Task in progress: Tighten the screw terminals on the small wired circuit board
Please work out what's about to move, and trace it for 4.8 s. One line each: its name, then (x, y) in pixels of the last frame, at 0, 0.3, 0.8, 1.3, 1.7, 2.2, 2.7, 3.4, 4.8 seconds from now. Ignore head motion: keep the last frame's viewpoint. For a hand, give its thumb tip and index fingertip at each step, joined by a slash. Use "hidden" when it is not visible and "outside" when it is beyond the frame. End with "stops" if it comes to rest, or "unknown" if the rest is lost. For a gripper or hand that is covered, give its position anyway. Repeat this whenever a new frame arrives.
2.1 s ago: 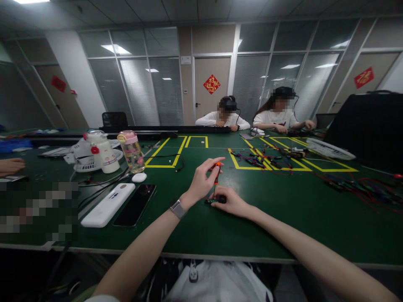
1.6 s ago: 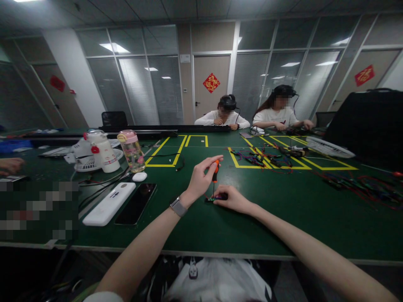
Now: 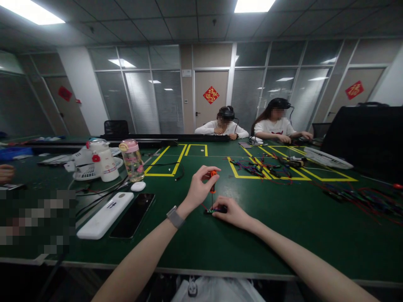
left hand: (218, 176)/(220, 171) (214, 174)/(222, 168) (213, 174)/(220, 166) (211, 171)/(216, 164) (213, 173)/(216, 168) (214, 174)/(218, 168) (216, 175)/(216, 172) (212, 169)/(219, 166) (217, 175)/(215, 175)

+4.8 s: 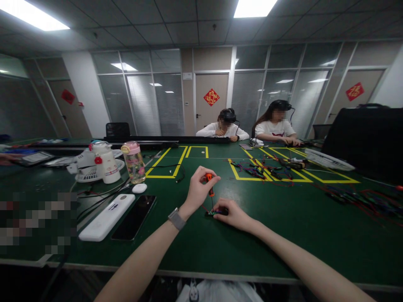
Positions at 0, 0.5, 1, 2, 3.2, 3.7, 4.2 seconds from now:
left hand: (218, 177)/(216, 177) (218, 177)/(217, 174) (220, 178)/(220, 173) (218, 178)/(221, 173) (218, 177)/(220, 173) (218, 178)/(222, 171) (216, 177)/(222, 168)

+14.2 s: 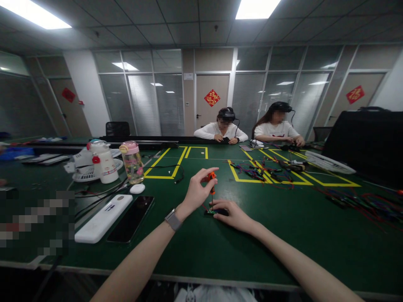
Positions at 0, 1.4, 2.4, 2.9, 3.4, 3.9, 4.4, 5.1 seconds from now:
left hand: (217, 179)/(219, 170) (213, 176)/(217, 166) (216, 177)/(223, 173) (213, 176)/(215, 170) (217, 178)/(216, 172) (211, 174)/(215, 166) stops

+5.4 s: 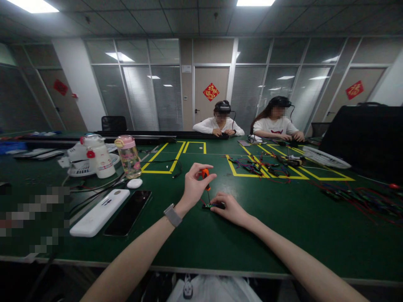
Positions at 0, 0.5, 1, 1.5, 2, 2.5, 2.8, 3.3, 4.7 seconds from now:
left hand: (216, 175)/(213, 168) (207, 167)/(211, 167) (215, 173)/(217, 166) (212, 169)/(215, 158) (218, 176)/(218, 168) (216, 175)/(218, 165) (221, 181)/(219, 172) (215, 173)/(219, 172) (221, 181)/(221, 173)

